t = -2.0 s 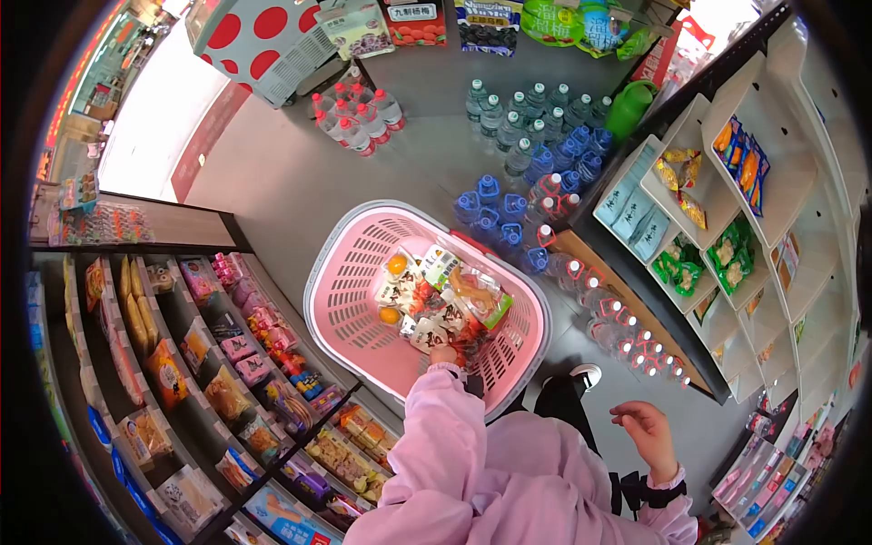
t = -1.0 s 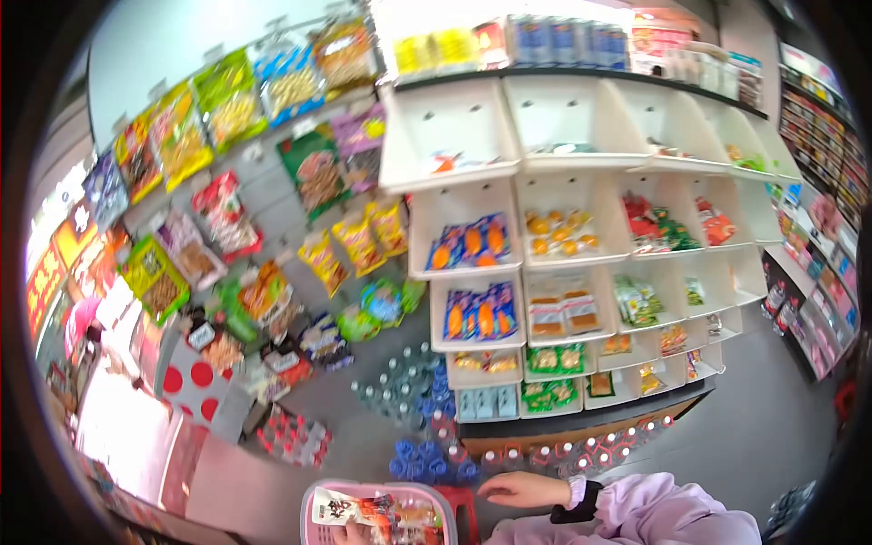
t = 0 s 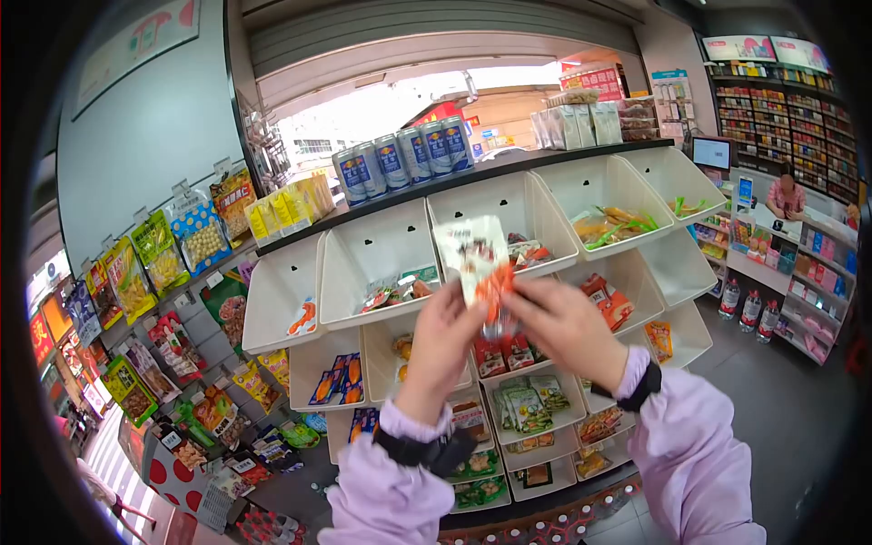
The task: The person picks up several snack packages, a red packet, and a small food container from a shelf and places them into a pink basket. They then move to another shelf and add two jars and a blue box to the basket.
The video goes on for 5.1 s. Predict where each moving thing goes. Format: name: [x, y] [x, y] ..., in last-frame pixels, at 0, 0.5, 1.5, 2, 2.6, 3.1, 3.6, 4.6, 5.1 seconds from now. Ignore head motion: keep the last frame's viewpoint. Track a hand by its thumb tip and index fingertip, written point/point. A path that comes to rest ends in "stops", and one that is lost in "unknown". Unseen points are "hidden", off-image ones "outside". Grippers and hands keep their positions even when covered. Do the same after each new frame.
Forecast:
white and orange snack packet: [480, 270] [497, 256] hidden hidden hidden hidden hidden hidden hidden
white and orange snack packet: outside outside outside outside outside outside [297, 500] [510, 258] hidden
left hand: [485, 303]/[483, 275] [481, 237]/[480, 247] [356, 544]/[355, 538] outside outside outside [293, 531]/[291, 531] [520, 236]/[519, 244] [508, 262]/[502, 259]
right hand: [529, 324]/[511, 298] [518, 255]/[509, 248] [461, 511]/[449, 502] outside outside outside [347, 540]/[329, 527] [540, 249]/[533, 240] [547, 263]/[530, 247]

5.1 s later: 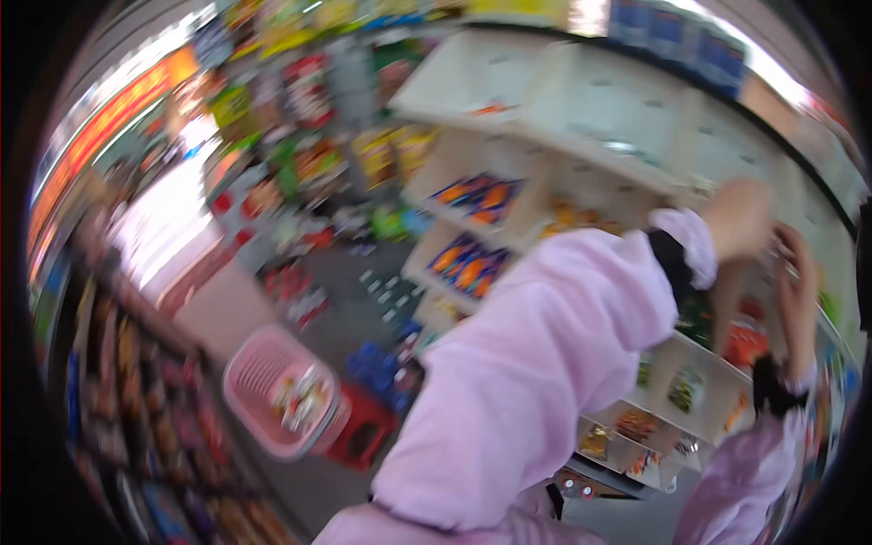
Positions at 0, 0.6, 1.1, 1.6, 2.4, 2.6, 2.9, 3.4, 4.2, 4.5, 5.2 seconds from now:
white and orange snack packet: [312, 420] [312, 420] [312, 420] [316, 421] [289, 367] [320, 355] [413, 375] [701, 328] [733, 188] hidden hidden
left hand: [763, 222]/[758, 214] [337, 369]/[337, 362] [292, 420]/[295, 423] [316, 426]/[316, 431] [279, 376]/[275, 379] [309, 365]/[309, 365] [396, 380]/[404, 378] [670, 388]/[678, 328] [728, 181]/[732, 160] [603, 255]/[617, 224] [307, 401]/[309, 396]
right hand: [783, 259]/[781, 229] [493, 388]/[498, 357] [394, 397]/[396, 376] [382, 424]/[389, 411] [361, 423]/[363, 411] [344, 417]/[338, 396] [420, 445]/[410, 421] [676, 444]/[686, 416] [735, 220]/[732, 208] [727, 215]/[726, 206] [440, 420]/[434, 407]

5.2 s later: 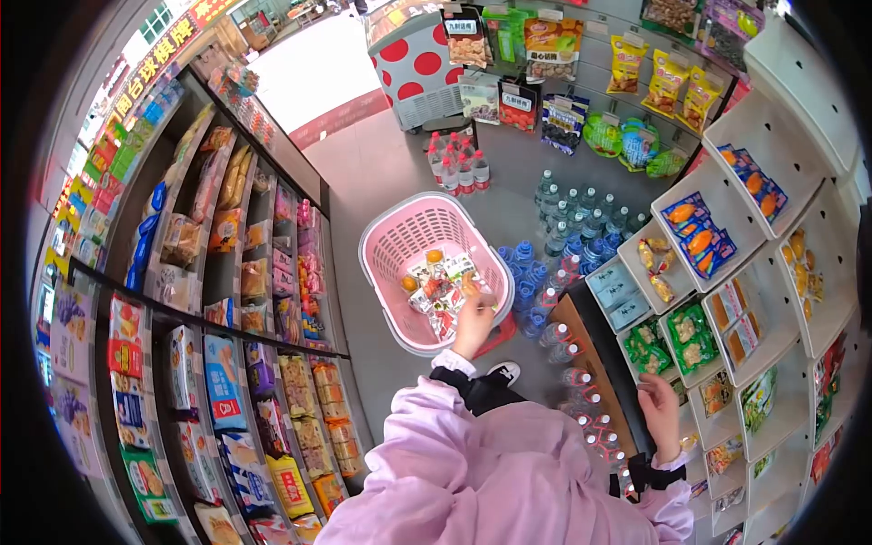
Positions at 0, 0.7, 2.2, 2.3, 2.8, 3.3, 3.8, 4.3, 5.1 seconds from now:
clear and green duck foot snack packet: [467, 279] [473, 294] [679, 278] [708, 312] [806, 468] hidden hidden hidden hidden
left hand: [487, 307]/[491, 301] [466, 329]/[468, 325] [640, 317]/[646, 307] [677, 345]/[681, 335] [789, 475]/[792, 471] unknown
right hand: [642, 394]/[643, 377] [552, 362]/[550, 355] [662, 386]/[674, 354] [691, 408]/[698, 380] [767, 526]/[785, 507] unknown

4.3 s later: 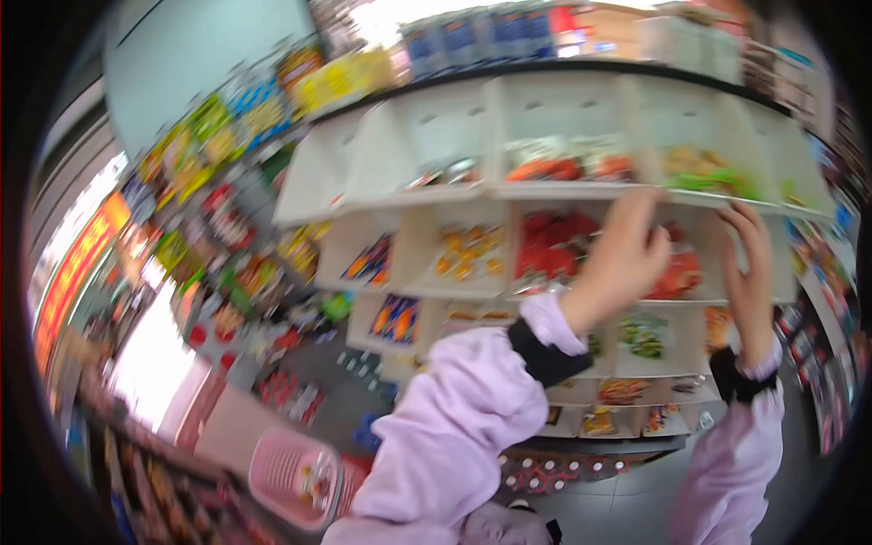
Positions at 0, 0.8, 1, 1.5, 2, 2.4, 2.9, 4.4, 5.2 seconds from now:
white and orange snack packet: [312, 486] [312, 486] [312, 486] [312, 486] [313, 484] [282, 472] [326, 398] [574, 163] hidden
left hand: [658, 230]/[662, 191] [317, 459]/[321, 455] [300, 475]/[304, 474] [319, 495]/[320, 495] [320, 487]/[320, 488] [283, 478]/[284, 477] [313, 422]/[313, 422] [536, 155]/[526, 151] [333, 461]/[332, 456]
right hand: [735, 242]/[729, 212] [427, 443]/[422, 433] [387, 434]/[384, 427] [349, 445]/[348, 442] [331, 448]/[331, 447] [327, 447]/[326, 445] [344, 431]/[338, 420] [602, 179]/[591, 154] [409, 455]/[405, 450]

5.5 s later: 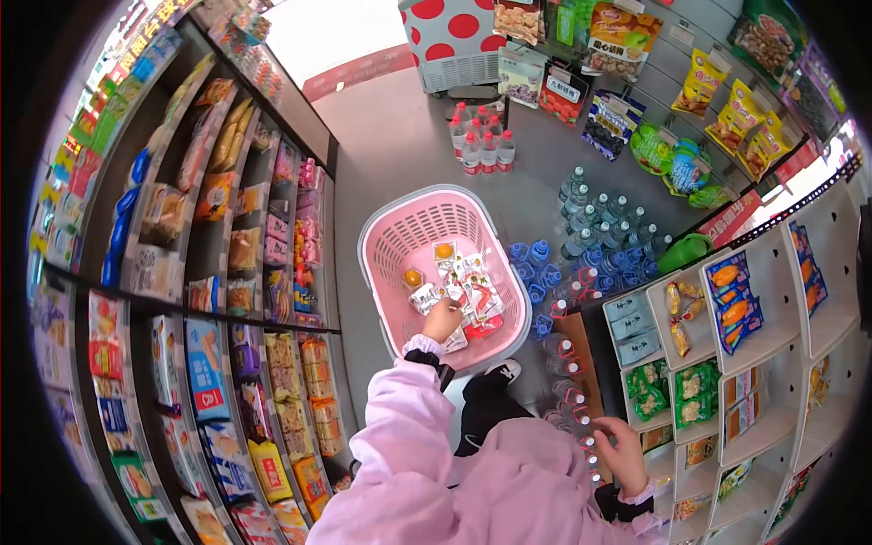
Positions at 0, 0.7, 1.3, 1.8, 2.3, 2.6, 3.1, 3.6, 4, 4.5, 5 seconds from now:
silver snack packet with red picture: [478, 293] [476, 290] [450, 253] [716, 221] hidden hidden hidden hidden hidden hidden hidden
left hand: [456, 311]/[457, 307] [476, 311]/[475, 315] [442, 281]/[442, 277] [677, 261]/[674, 236] unknown
right hand: [598, 436]/[598, 423] [595, 408]/[597, 400] [586, 380]/[584, 369] [735, 414]/[768, 375] unknown

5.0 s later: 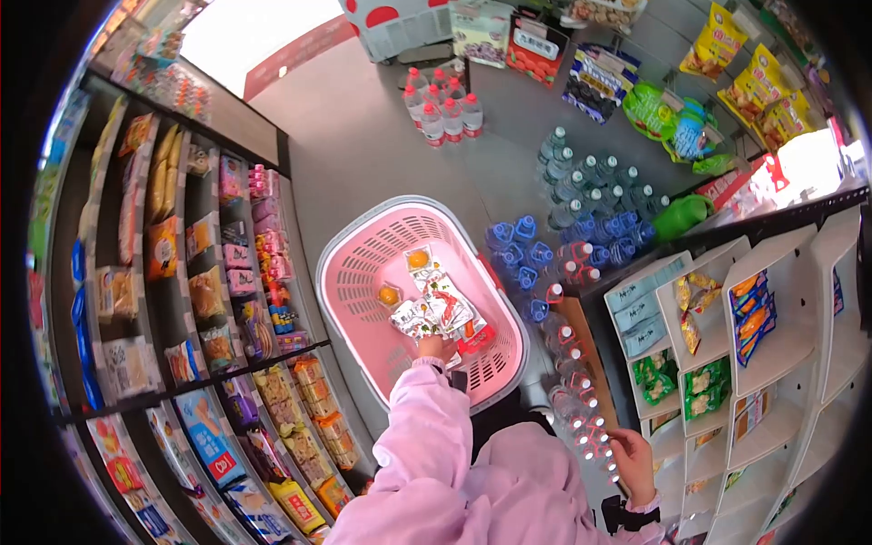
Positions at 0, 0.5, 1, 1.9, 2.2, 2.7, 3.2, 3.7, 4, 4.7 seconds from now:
silver snack packet with red picture: [447, 302] [445, 297] [434, 340] hidden hidden hidden hidden hidden hidden hidden
left hand: [453, 341]/[455, 343] [441, 316]/[442, 317] [429, 352]/[432, 343] unknown
right hand: [612, 446]/[611, 434] [590, 451]/[589, 442] [603, 470]/[601, 459] unknown

